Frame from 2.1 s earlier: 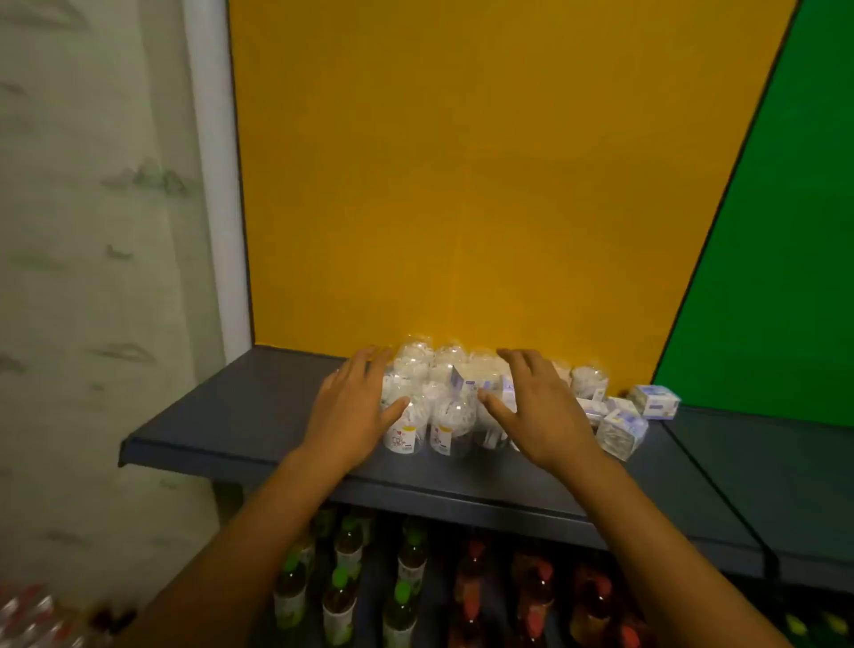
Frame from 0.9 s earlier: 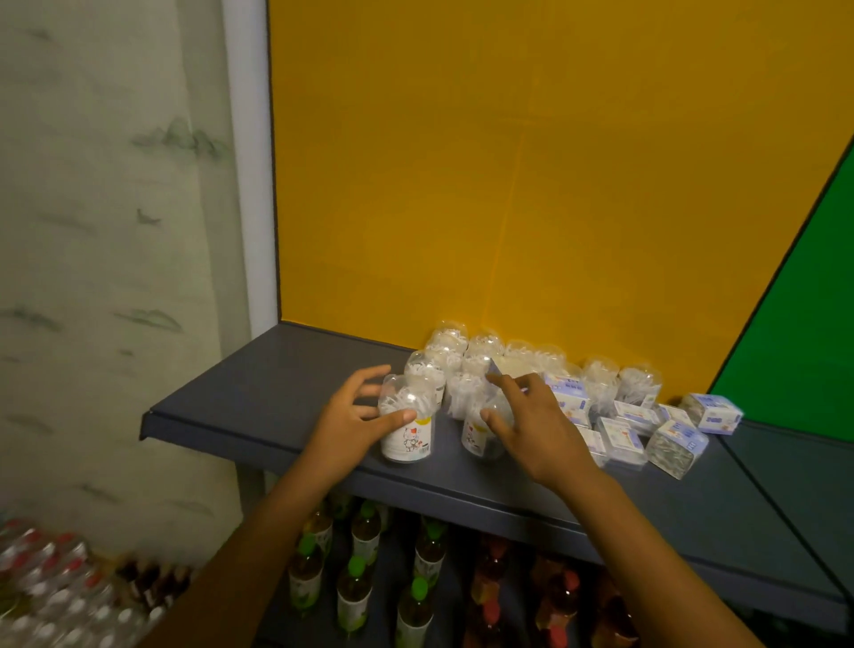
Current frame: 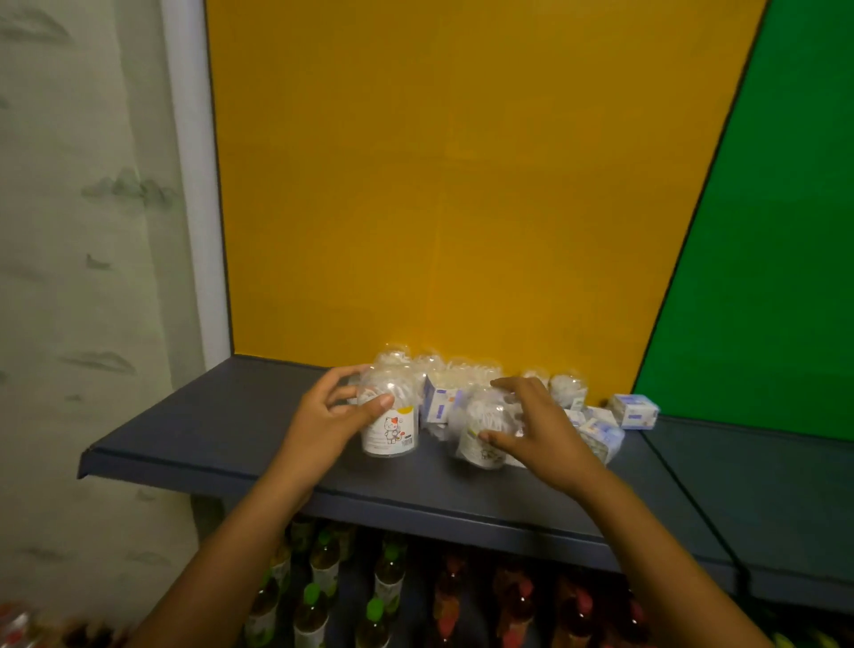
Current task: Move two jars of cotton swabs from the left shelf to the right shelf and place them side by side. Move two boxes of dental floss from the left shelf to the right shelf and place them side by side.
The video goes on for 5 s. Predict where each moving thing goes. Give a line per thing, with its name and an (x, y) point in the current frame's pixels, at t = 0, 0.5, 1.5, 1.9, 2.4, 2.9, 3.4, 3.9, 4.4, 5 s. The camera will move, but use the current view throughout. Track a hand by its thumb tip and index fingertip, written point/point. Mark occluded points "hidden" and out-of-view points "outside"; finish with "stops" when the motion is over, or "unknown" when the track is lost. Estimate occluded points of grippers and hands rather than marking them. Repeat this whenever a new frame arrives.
cotton swab jar with white and yellow label: (388, 413) (641, 452) (750, 400) (722, 403) (709, 407) stops
cotton swab jar with white and yellow label: (487, 428) (729, 472) (833, 420) (784, 413) (756, 411) (756, 409) (746, 415) stops
left hand: (386, 398)/(375, 367) (633, 432)/(606, 392) (756, 395)/(727, 367) (728, 402)/(706, 376) (713, 410)/(690, 382) (708, 414)/(687, 382) (696, 421)/(678, 393) (682, 408)/(667, 382) (634, 396)/(608, 378) (625, 422)/(588, 401)
right hand: (480, 431)/(492, 381) (726, 477)/(746, 422) (836, 426)/(848, 389) (783, 415)/(798, 387) (757, 414)/(766, 387) (759, 413)/(766, 384) (749, 420)/(759, 392) (765, 402)/(779, 372) (684, 393)/(684, 366) (669, 406)/(672, 381)

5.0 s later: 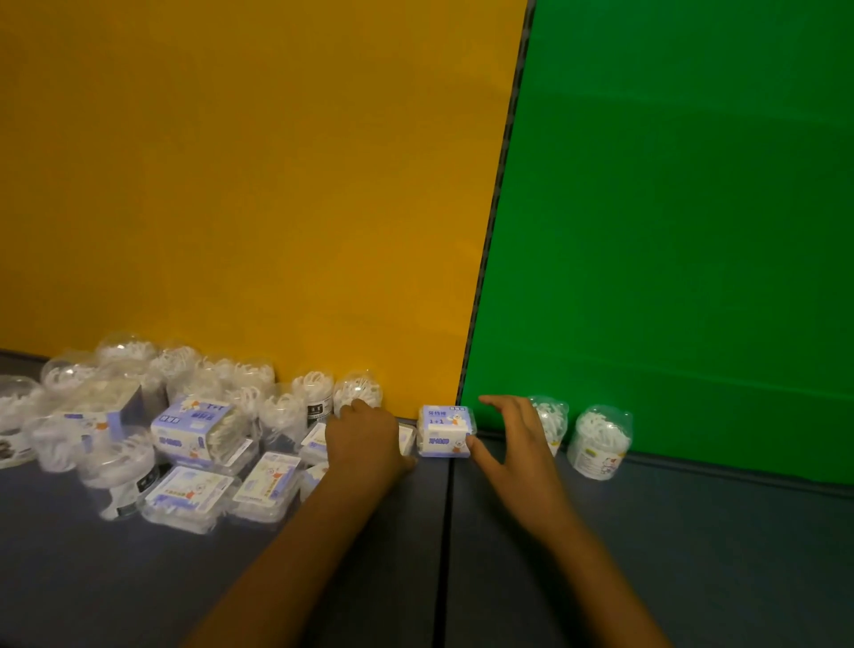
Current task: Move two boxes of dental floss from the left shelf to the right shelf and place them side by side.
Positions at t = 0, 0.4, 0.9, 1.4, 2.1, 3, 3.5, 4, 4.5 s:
flat clear dental floss box: (404, 440) (408, 426) (371, 396) (357, 406) (692, 514) (825, 479) (783, 425) (756, 417) (824, 430)
thick blue and white dental floss box: (446, 430) (446, 430) (445, 431) (449, 430) (835, 532) outside (771, 488) (734, 477) (740, 480)
left hand: (417, 454)/(378, 420) (417, 441)/(384, 402) (380, 424)/(375, 366) (368, 436)/(350, 376) (666, 522)/(634, 474) (802, 484)/(769, 453) (748, 428)/(734, 419) (725, 427)/(704, 415) (781, 433)/(750, 413)
right hand: (467, 437)/(477, 399) (471, 420)/(479, 383) (446, 445)/(456, 395) (445, 453)/(467, 408) (817, 575)/outside outside (777, 515)/(773, 465) (741, 497)/(732, 447) outside/(841, 441)

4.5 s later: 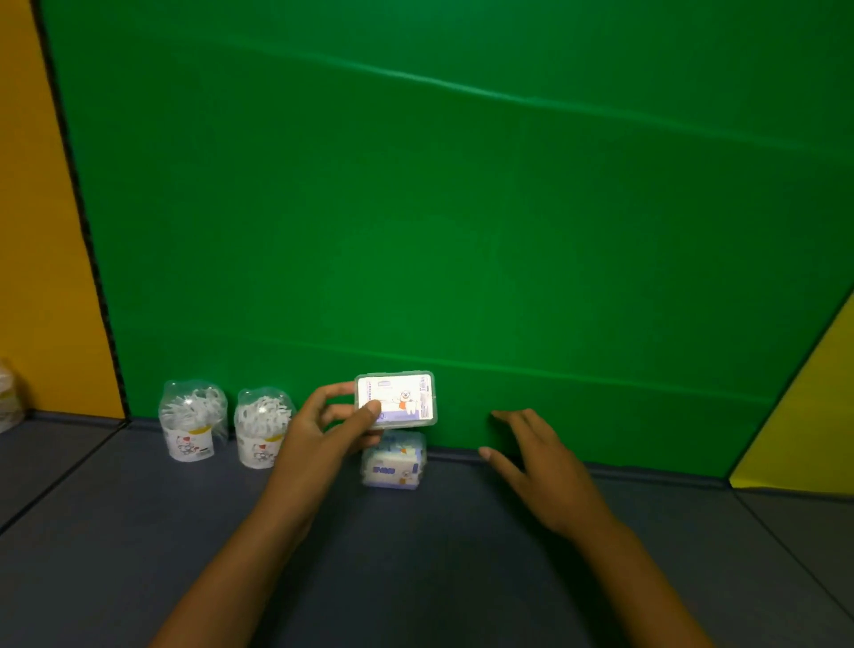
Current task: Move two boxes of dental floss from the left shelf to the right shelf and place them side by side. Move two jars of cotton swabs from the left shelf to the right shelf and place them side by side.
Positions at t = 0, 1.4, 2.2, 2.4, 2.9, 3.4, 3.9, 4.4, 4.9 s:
flat clear dental floss box: (395, 399) (567, 478) (566, 486) stops
left hand: (374, 406)/(365, 386) (552, 463)/(524, 448) (250, 565)/(199, 490) outside unknown
right hand: (483, 447)/(494, 412) (616, 459)/(615, 438) (415, 513)/(436, 439) (229, 613)/(283, 496) outside outside outside outside outside

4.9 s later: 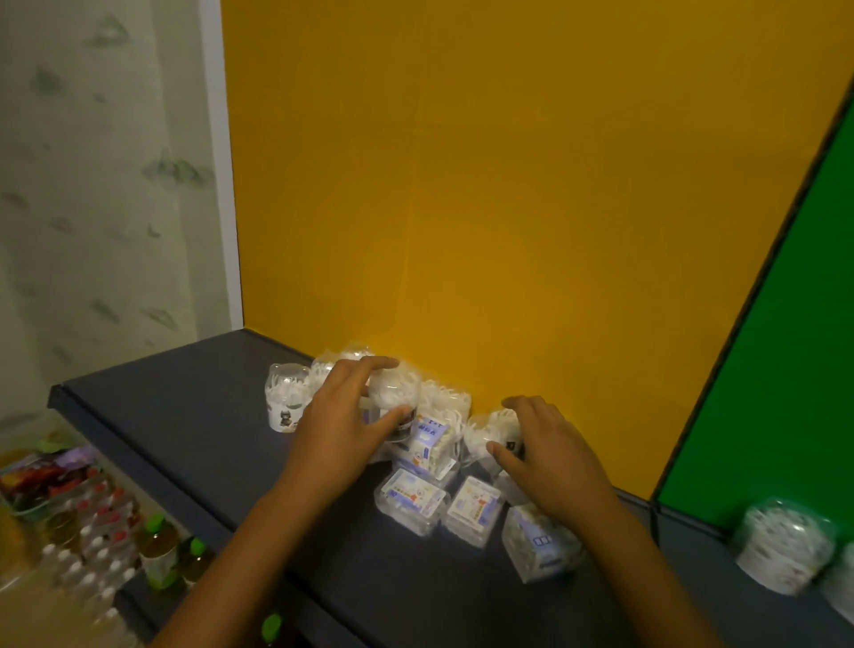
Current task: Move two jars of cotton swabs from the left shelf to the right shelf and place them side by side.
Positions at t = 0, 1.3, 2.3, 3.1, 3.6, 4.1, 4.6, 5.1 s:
cotton swab jar with black label: (391, 399) (493, 423) outside hidden outside outside outside outside
cotton swab jar with black label: (492, 438) (599, 440) outside hidden hidden outside outside outside
left hand: (409, 408)/(398, 361) (500, 417)/(500, 376) unknown
right hand: (485, 436)/(499, 394) (585, 461)/(598, 411) unknown

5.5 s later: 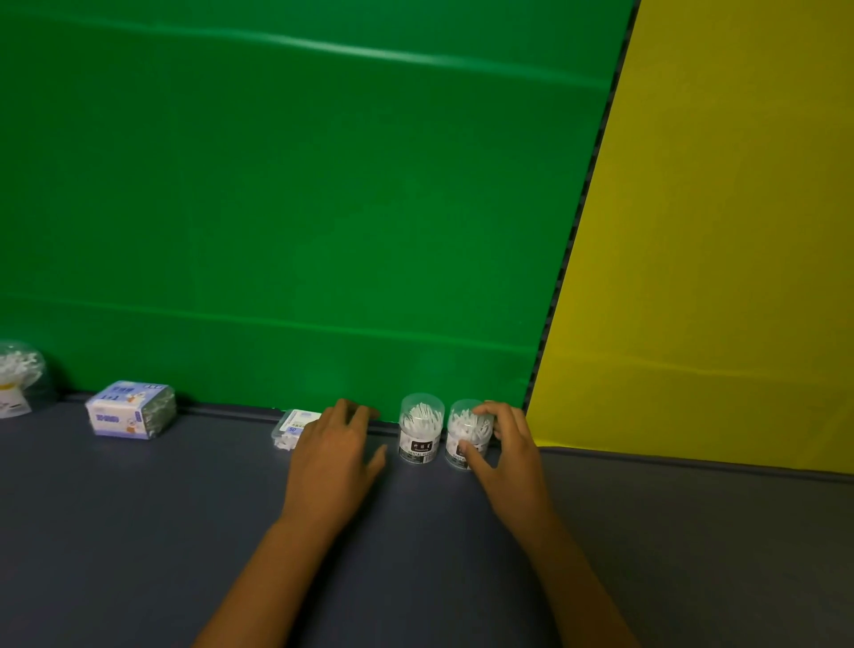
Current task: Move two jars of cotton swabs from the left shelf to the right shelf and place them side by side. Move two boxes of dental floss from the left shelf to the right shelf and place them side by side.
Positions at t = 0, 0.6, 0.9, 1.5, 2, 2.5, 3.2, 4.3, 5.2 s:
left hand: (385, 450)/(373, 416) (272, 452)/(265, 408) outside unknown
right hand: (463, 443)/(473, 415) (363, 432)/(385, 375) (137, 495)/(200, 421) unknown

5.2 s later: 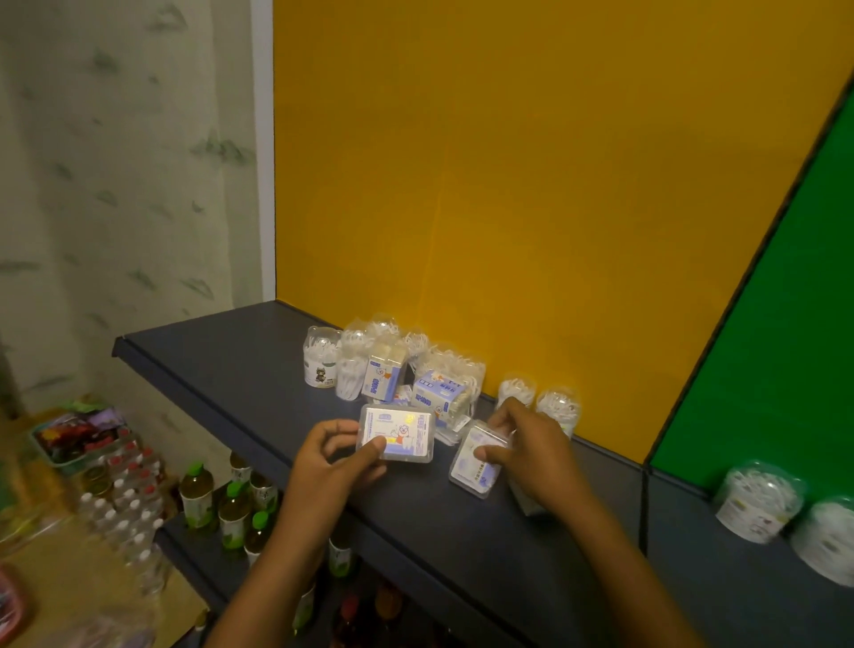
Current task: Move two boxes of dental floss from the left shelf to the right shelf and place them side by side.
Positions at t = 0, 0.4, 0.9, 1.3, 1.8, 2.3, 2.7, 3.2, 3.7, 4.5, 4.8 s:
flat clear dental floss box: (396, 433) (508, 488) outside hidden outside outside outside outside hidden hidden hidden
flat clear dental floss box: (479, 458) (609, 489) outside outside outside outside outside outside outside outside outside
left hand: (379, 441)/(363, 428) (471, 483)/(445, 459) outside outside outside outside outside outside outside outside outside
right hand: (475, 452)/(492, 427) (632, 485)/(655, 481) outside outside outside outside outside outside outside outside outside

